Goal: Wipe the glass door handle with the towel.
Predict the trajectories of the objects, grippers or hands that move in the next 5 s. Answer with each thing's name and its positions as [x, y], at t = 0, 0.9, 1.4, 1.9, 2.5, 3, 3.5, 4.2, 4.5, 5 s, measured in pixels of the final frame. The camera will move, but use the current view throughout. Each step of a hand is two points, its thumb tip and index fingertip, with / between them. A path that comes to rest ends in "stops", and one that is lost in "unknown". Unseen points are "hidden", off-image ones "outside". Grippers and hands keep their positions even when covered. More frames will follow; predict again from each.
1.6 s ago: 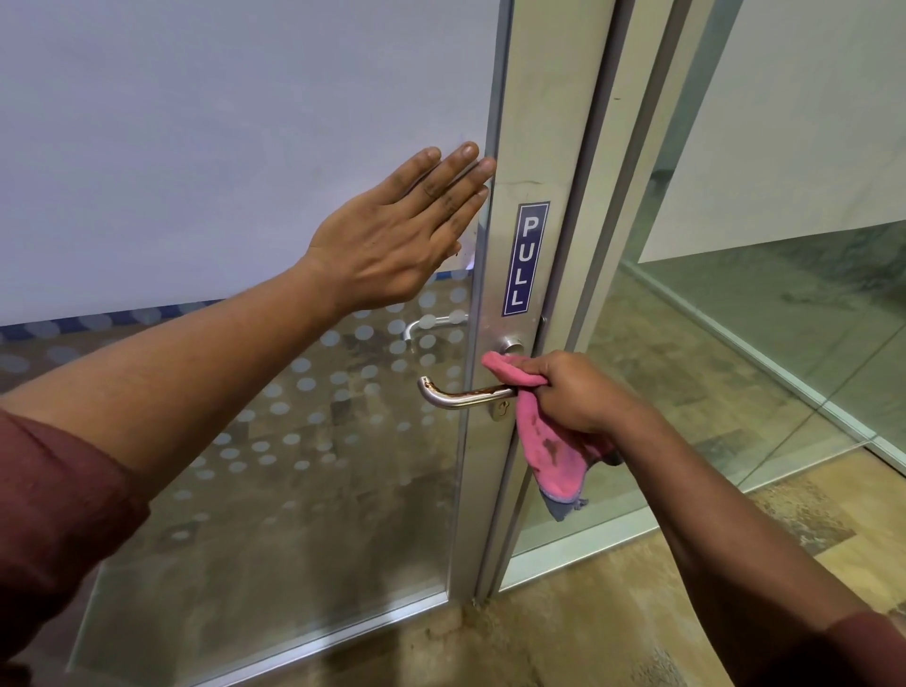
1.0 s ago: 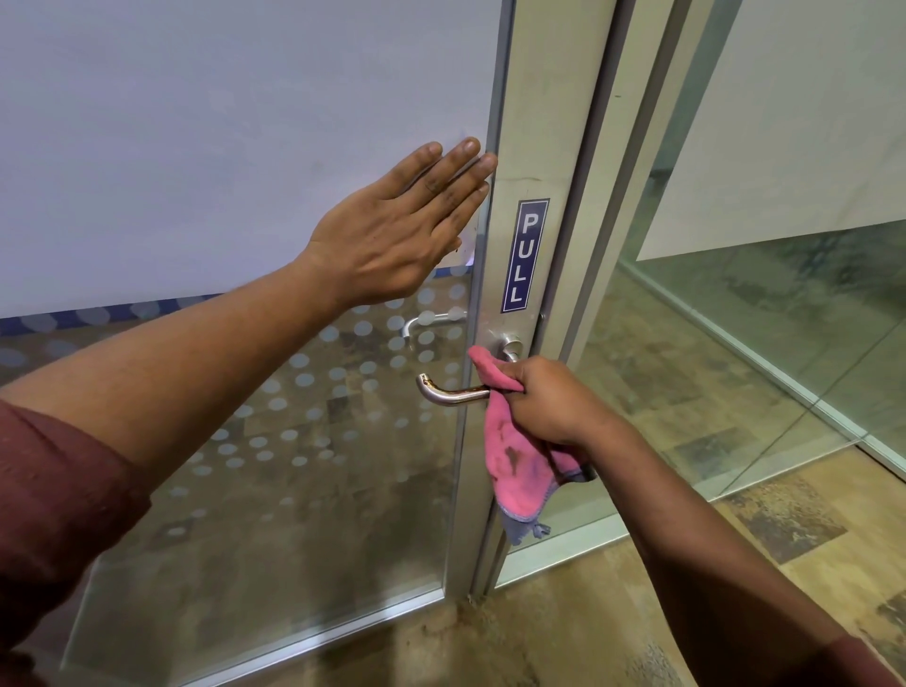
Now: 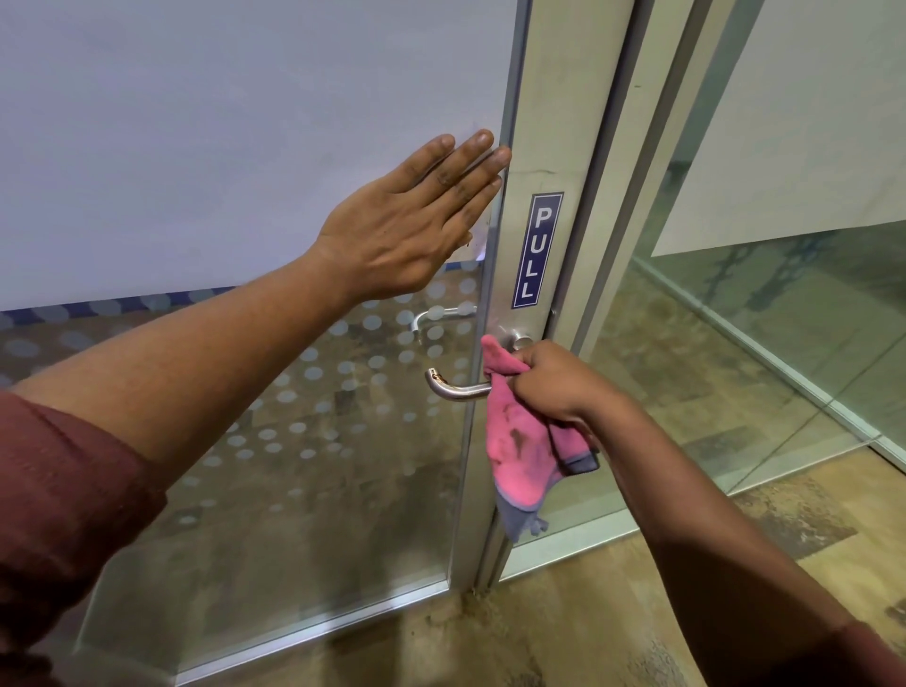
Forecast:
pink towel with grey edging: [522, 439] [468, 436] [419, 375] [435, 404] [534, 362] [557, 414] [583, 398] [577, 435] [557, 430] [573, 375]
right hand: [503, 374]/[510, 397] [459, 373]/[437, 375] [426, 371]/[406, 368] [435, 394]/[419, 391] [515, 347]/[496, 335] [553, 372]/[507, 349] [575, 349]/[554, 361] [572, 381]/[559, 391] [554, 375]/[535, 371] [570, 307]/[546, 307]

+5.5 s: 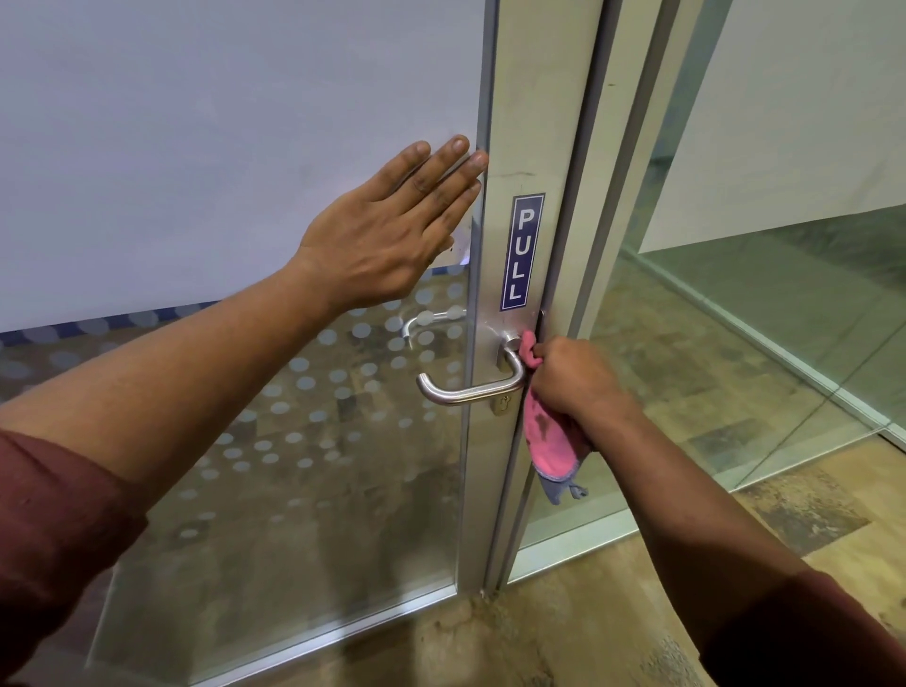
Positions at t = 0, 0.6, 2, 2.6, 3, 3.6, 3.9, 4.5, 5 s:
pink towel with grey edging: [548, 431] [585, 402] [498, 404] [546, 489] [503, 438] [477, 442] [467, 432] [501, 484] [540, 378]
right hand: [548, 365]/[535, 367] [570, 326]/[576, 334] [481, 332]/[487, 358] [518, 430]/[522, 458] [524, 399]/[501, 384] [491, 407]/[479, 394] [499, 411]/[488, 383] [523, 442]/[513, 409] [541, 323]/[528, 293]

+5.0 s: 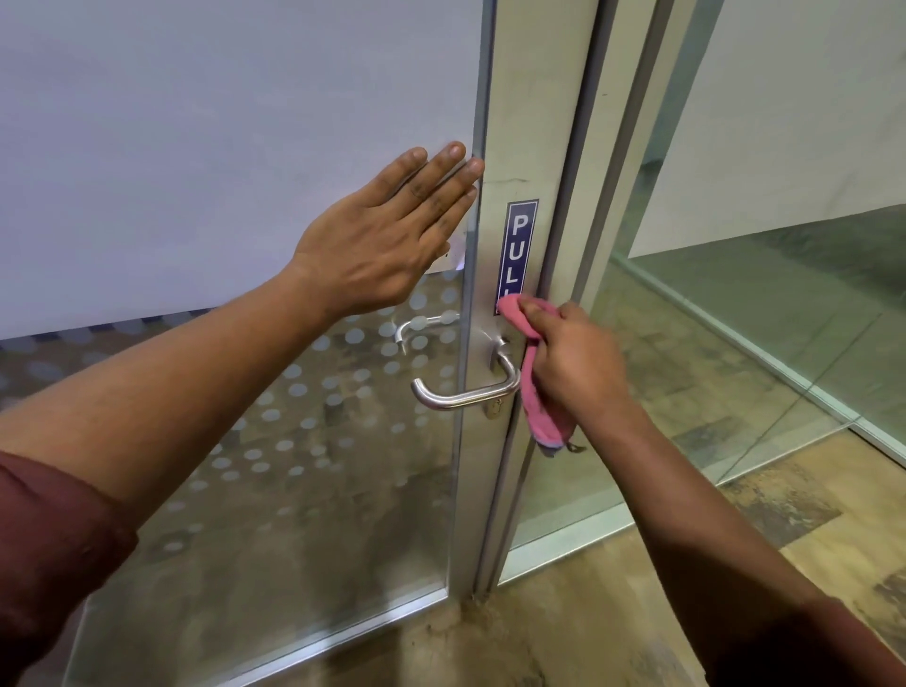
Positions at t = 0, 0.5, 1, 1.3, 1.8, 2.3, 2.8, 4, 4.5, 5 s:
pink towel with grey edging: [534, 382] [527, 362] [551, 428] [526, 395] [529, 397] [527, 415] [475, 450] [575, 456] [716, 463] outside
left hand: [449, 232]/[476, 164] [450, 233]/[477, 165] [450, 233]/[477, 165] [451, 234]/[478, 166] [451, 235]/[478, 167] [451, 234]/[479, 165] [452, 233]/[481, 166] [447, 242]/[467, 168] [574, 297]/[587, 230] [853, 405]/[836, 345]
right hand: [534, 328]/[521, 298] [541, 325]/[538, 283] [552, 379]/[528, 354] [528, 370]/[505, 337] [528, 387]/[511, 353] [542, 377]/[528, 341] [507, 422]/[494, 401] [604, 407]/[594, 397] [739, 411]/[729, 401] outside

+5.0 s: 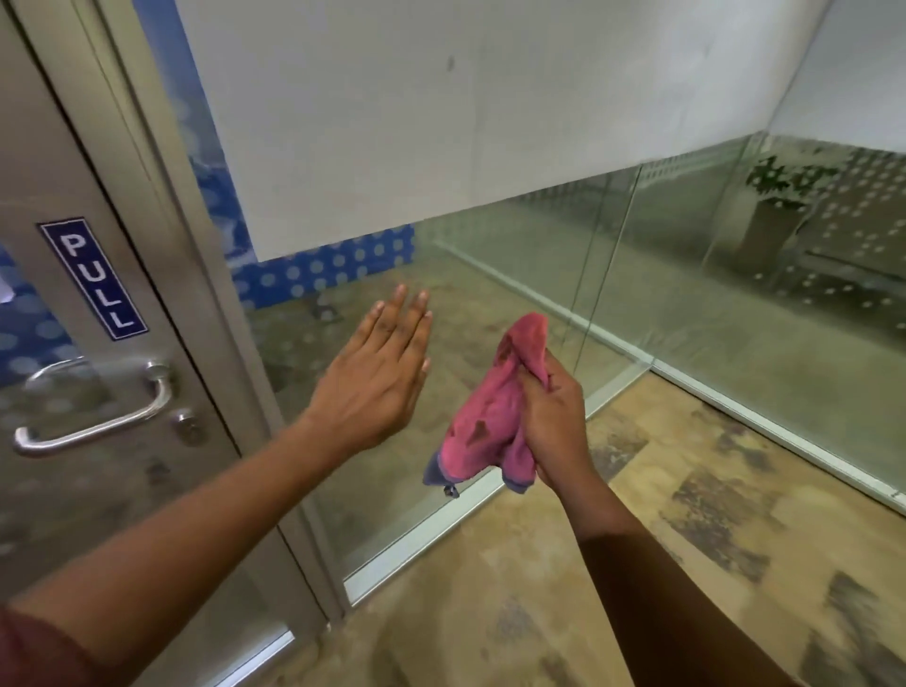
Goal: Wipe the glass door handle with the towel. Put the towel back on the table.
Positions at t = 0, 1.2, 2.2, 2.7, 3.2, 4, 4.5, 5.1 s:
pink towel with grey edging: [494, 414] [786, 421] outside outside outside outside outside outside
left hand: [424, 359]/[420, 311] [783, 404]/[798, 415] outside outside outside outside outside outside
right hand: [515, 371]/[505, 349] [820, 393]/[811, 367] outside outside outside outside outside outside

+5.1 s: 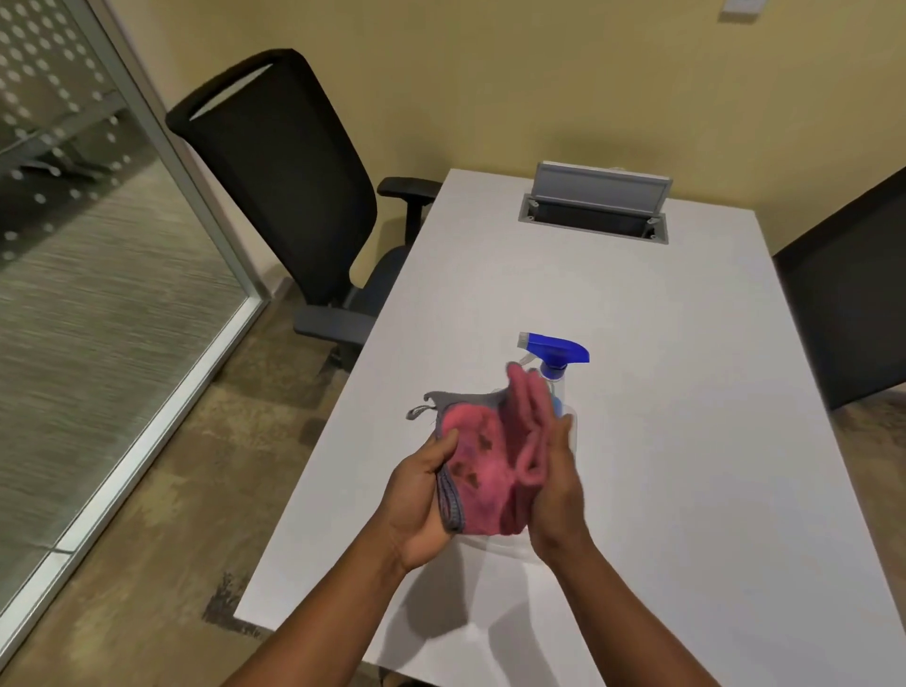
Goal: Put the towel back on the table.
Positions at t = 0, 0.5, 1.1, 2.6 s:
pink towel with grey edging: [491, 456] [469, 427] [515, 450] [509, 477]
left hand: [461, 435]/[487, 426] [468, 420]/[495, 419] [480, 420]/[473, 408] [500, 500]/[499, 501]
right hand: [551, 410]/[521, 383] [458, 468]/[461, 417] [547, 470]/[554, 459] [528, 515]/[529, 501]

